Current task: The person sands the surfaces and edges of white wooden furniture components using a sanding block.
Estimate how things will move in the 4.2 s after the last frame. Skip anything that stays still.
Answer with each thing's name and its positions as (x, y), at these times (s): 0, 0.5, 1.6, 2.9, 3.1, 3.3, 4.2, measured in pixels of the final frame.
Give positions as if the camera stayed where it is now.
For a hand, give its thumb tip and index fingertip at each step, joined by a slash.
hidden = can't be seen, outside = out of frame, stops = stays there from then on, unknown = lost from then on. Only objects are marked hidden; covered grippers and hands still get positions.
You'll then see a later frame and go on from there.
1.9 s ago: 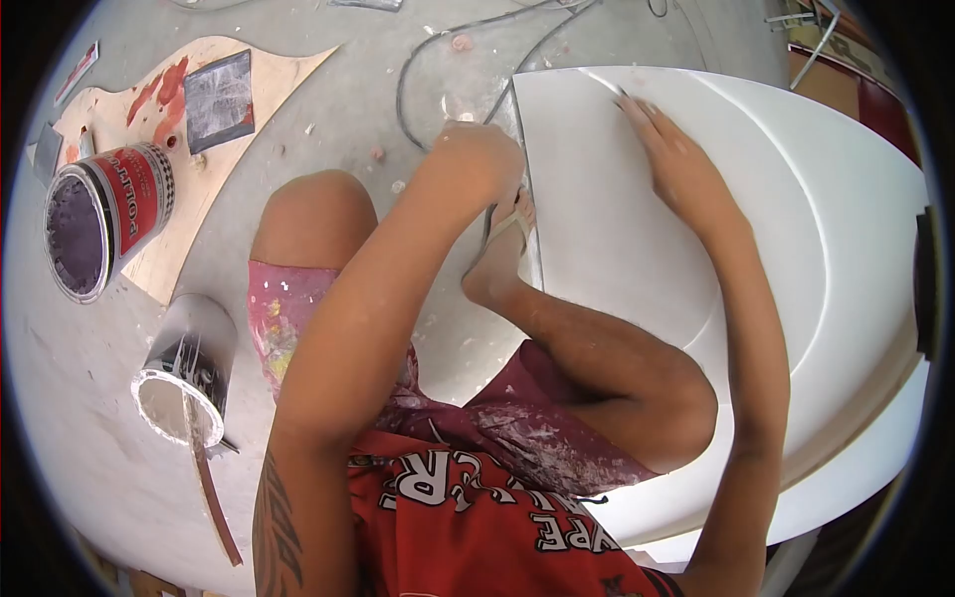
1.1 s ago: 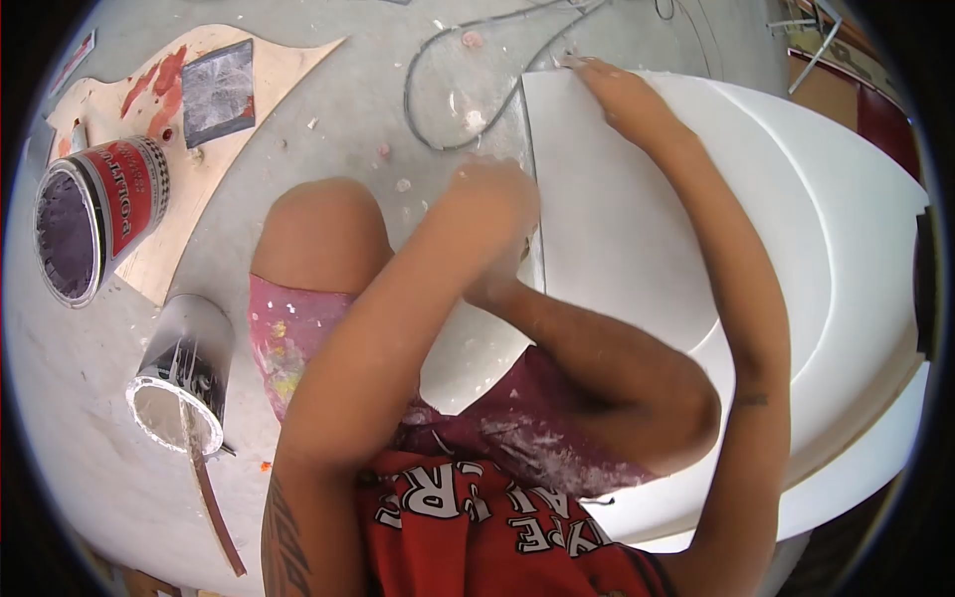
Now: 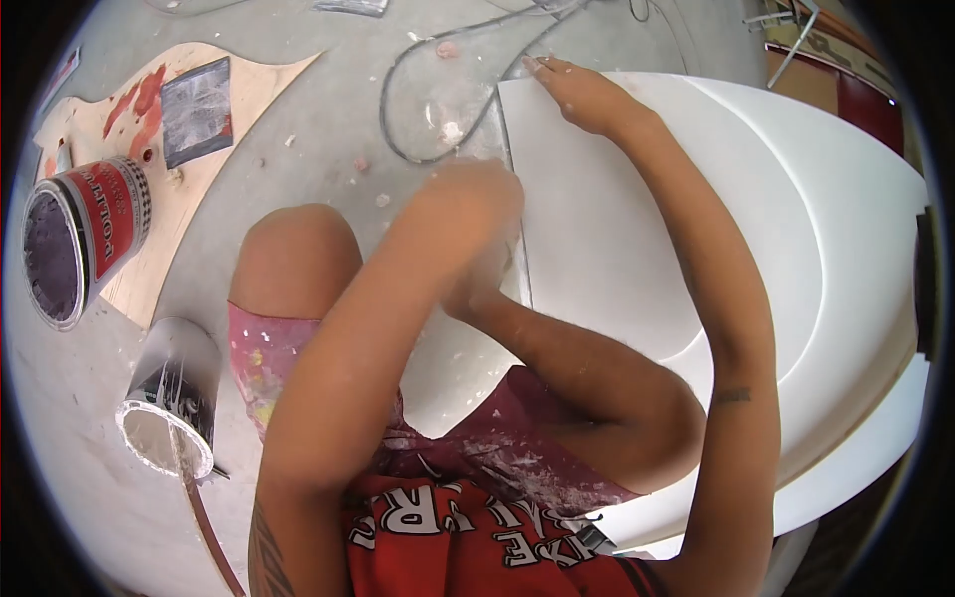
folded dark gray sandpaper: (530, 61) (592, 88) (602, 113) (710, 282) (691, 286) (683, 283) (665, 277)
left hand: (495, 204)/(484, 200) (474, 182)/(474, 178) (481, 180)/(474, 173) (632, 177)/(671, 151) (624, 158)/(659, 141) (622, 149)/(652, 134) (616, 147)/(650, 130)
right hand: (576, 91)/(526, 58) (630, 137)/(597, 89) (637, 151)/(601, 111) (711, 327)/(712, 300) (695, 318)/(695, 300) (688, 310)/(688, 296) (672, 307)/(669, 295)

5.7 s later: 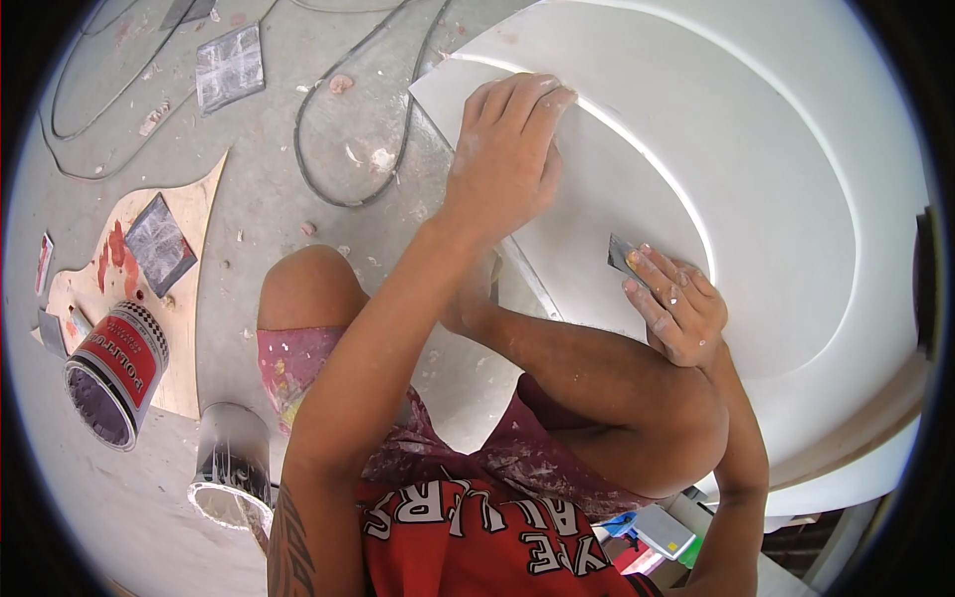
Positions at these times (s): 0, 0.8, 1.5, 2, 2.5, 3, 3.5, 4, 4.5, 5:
folded dark gray sandpaper: (624, 257) (622, 257) (620, 257) (624, 251) (666, 269) (649, 294) (638, 326) (677, 334) (748, 327) (697, 195)
left hand: (547, 140)/(573, 96) (520, 125)/(545, 82) (516, 130)/(543, 81) (461, 113)/(458, 60) (543, 158)/(576, 98) (540, 159)/(583, 96) (593, 191)/(629, 141) (627, 89)/outside (716, 113)/(757, 71) (573, 46)/(597, 4)
right hand: (644, 295)/(632, 280) (643, 293)/(633, 280) (647, 284)/(631, 282) (654, 279)/(635, 276) (653, 303)/(675, 273) (672, 298)/(663, 295) (661, 322)/(658, 318) (672, 317)/(679, 316) (748, 353)/(805, 292) (674, 215)/(723, 144)

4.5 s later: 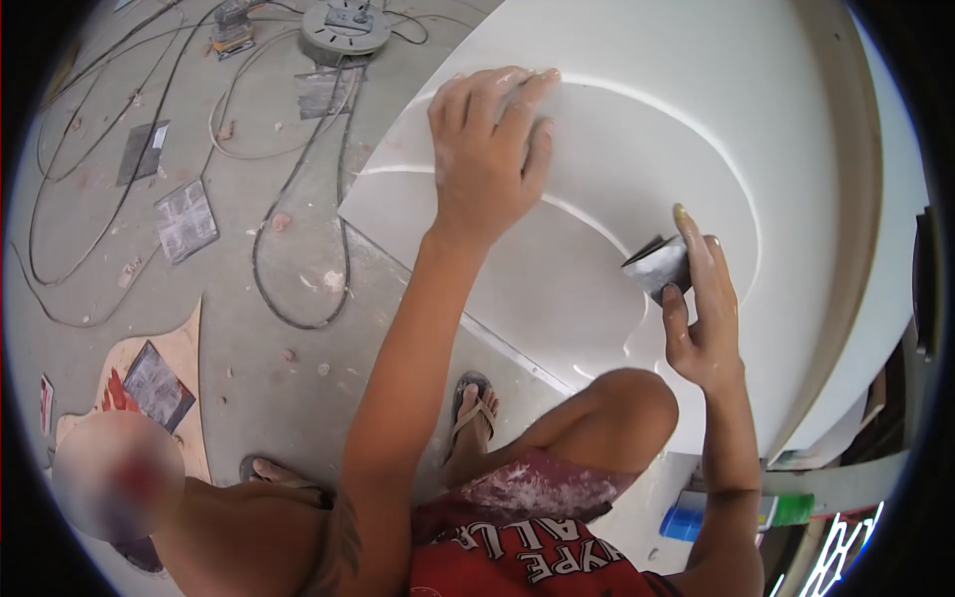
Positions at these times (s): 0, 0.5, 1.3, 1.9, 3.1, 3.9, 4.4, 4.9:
folded dark gray sandpaper: (658, 267) (539, 190) (484, 169) (437, 161) (460, 168) (462, 167) (471, 170) (479, 172)
left hand: (544, 127)/(552, 78) (434, 133)/(437, 94) (381, 209)/(352, 187) (375, 210)/(352, 189) (380, 207)/(356, 186) (377, 195)/(364, 170) (373, 199)/(355, 170) (363, 202)/(353, 173)
right hand: (676, 289)/(684, 208) (535, 214)/(534, 145) (497, 175)/(475, 145) (456, 168)/(430, 140) (471, 174)/(448, 154) (475, 174)/(452, 154) (461, 167)/(436, 149) (471, 180)/(445, 160)

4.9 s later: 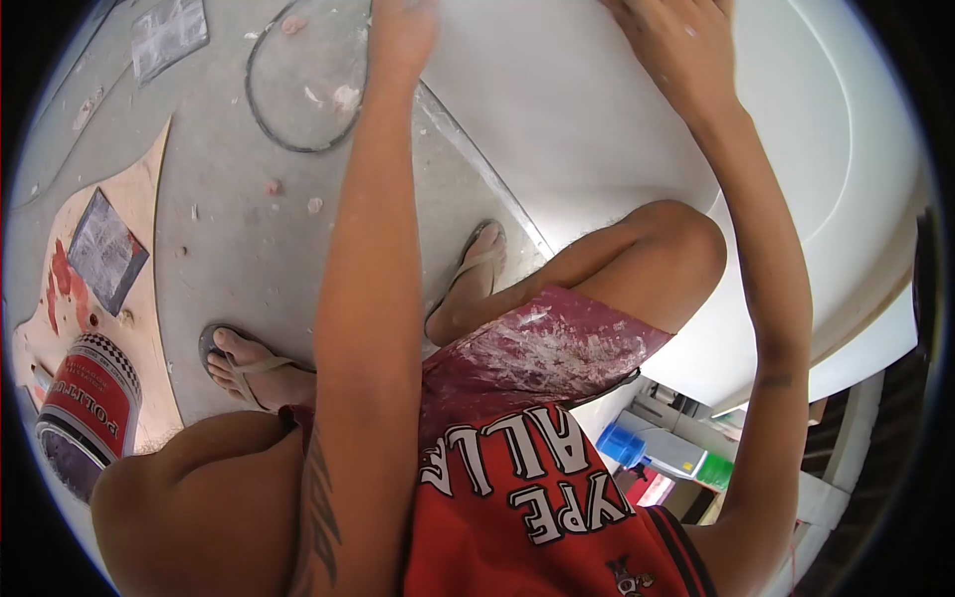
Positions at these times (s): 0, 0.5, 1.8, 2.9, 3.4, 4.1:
folded dark gray sandpaper: outside (647, 4) hidden outside outside hidden
right hand: (615, 2)/outside (656, 19)/outside outside outside outside outside

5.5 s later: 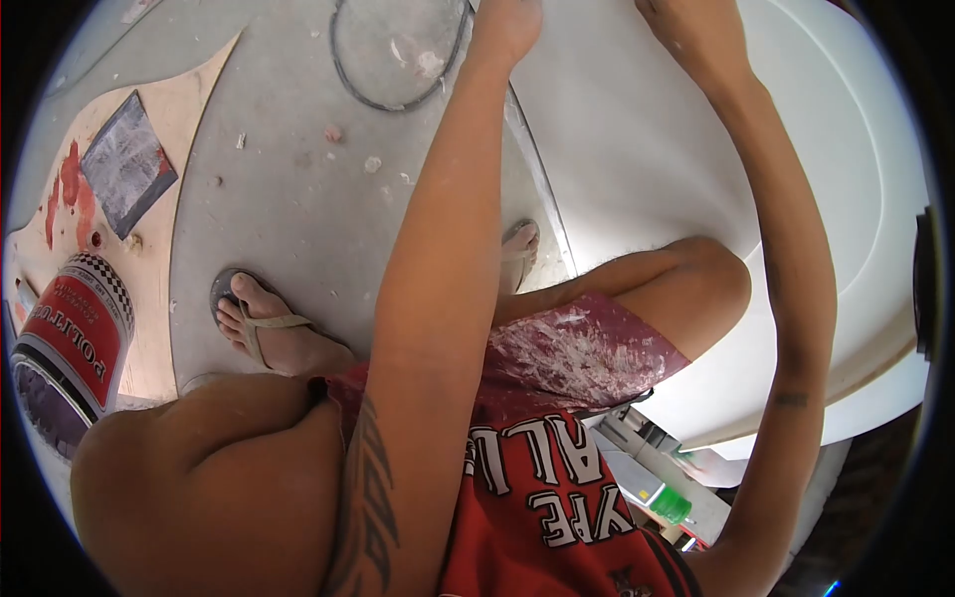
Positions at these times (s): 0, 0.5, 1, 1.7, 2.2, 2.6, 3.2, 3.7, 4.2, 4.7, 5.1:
folded dark gray sandpaper: hidden hidden hidden (788, 107) (726, 47) (707, 37) (689, 27) (685, 30) (685, 23) (682, 25) (674, 18)
left hand: outside outside outside (580, 1)/outside (627, 21)/outside (607, 14)/outside (594, 11)/outside stops
right hand: outside outside outside (772, 106)/(785, 76) (733, 54)/(750, 63) (709, 39)/(726, 43) (695, 34)/(710, 34) (688, 28)/(701, 30) (695, 33)/(708, 38) (684, 26)/(698, 31) (676, 19)/(690, 25)

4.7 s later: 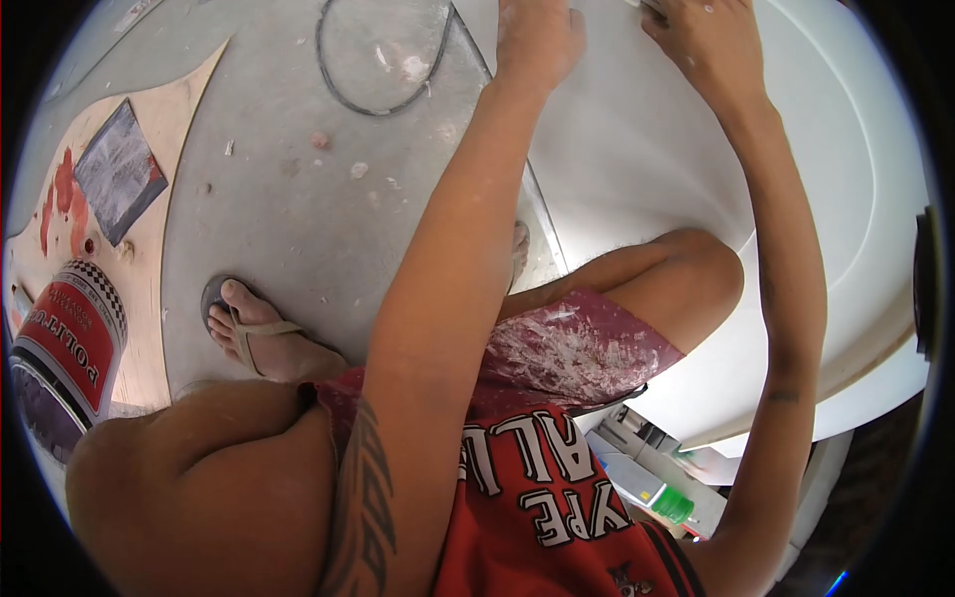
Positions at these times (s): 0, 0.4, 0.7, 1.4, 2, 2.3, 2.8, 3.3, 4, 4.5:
folded dark gray sandpaper: (654, 12) (645, 6) (630, 1) outside outside outside (727, 138) (648, 224) (635, 225) (634, 224)
left hand: (569, 8)/outside (565, 8)/outside (567, 10)/outside (555, 7)/outside (549, 7)/outside (549, 4)/outside (603, 16)/outside (606, 8)/(638, 5) (589, 7)/(624, 0) (585, 8)/outside
right hand: (656, 13)/(670, 16) (648, 6)/(662, 11) outside/(648, 2) outside outside/(649, 1) outside (715, 143)/(717, 126) (669, 236)/(675, 220) (663, 228)/(667, 217) (663, 229)/(668, 217)

